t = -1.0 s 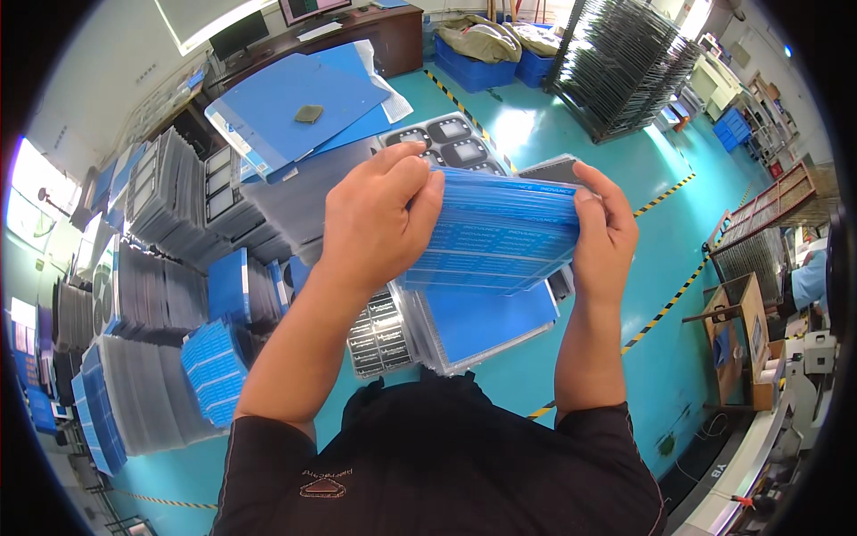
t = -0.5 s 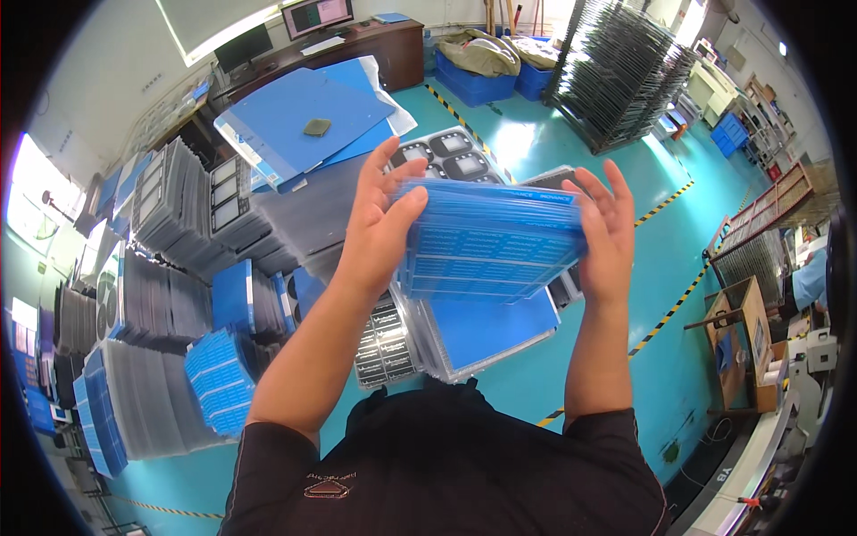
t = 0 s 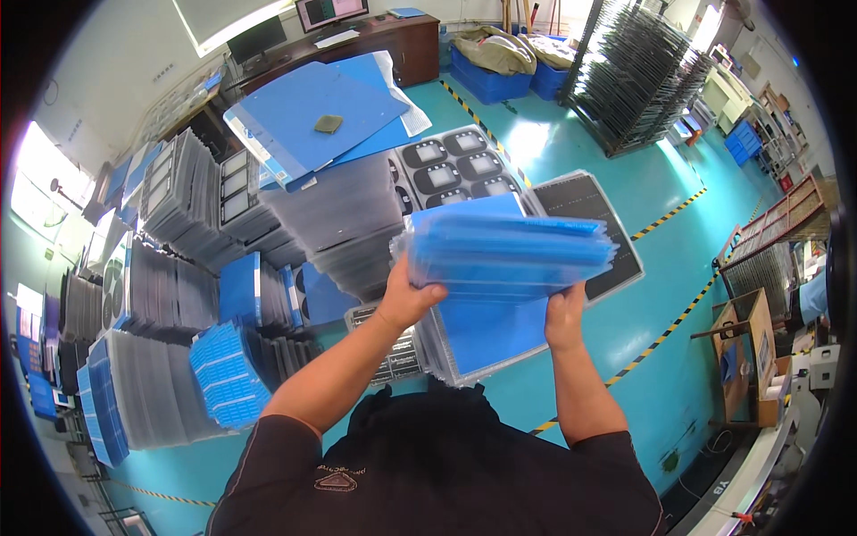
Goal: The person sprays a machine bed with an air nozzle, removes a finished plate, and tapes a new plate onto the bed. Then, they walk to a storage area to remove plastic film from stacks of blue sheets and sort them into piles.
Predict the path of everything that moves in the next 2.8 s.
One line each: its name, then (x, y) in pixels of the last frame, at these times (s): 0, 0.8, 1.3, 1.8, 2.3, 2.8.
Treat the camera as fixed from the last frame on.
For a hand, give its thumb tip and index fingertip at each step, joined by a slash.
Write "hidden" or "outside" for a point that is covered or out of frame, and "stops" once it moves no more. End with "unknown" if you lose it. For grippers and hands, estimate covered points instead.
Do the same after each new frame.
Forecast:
left hand: (447, 294)/(440, 242) (464, 277)/(431, 203) (458, 181)/(453, 170) (471, 196)/(463, 166) (446, 229)/(424, 160) (455, 284)/(452, 228)
right hand: (555, 302)/(564, 244) (574, 289)/(594, 224) (540, 269)/(590, 209) (543, 286)/(591, 216) (568, 286)/(573, 230) (546, 308)/(555, 252)

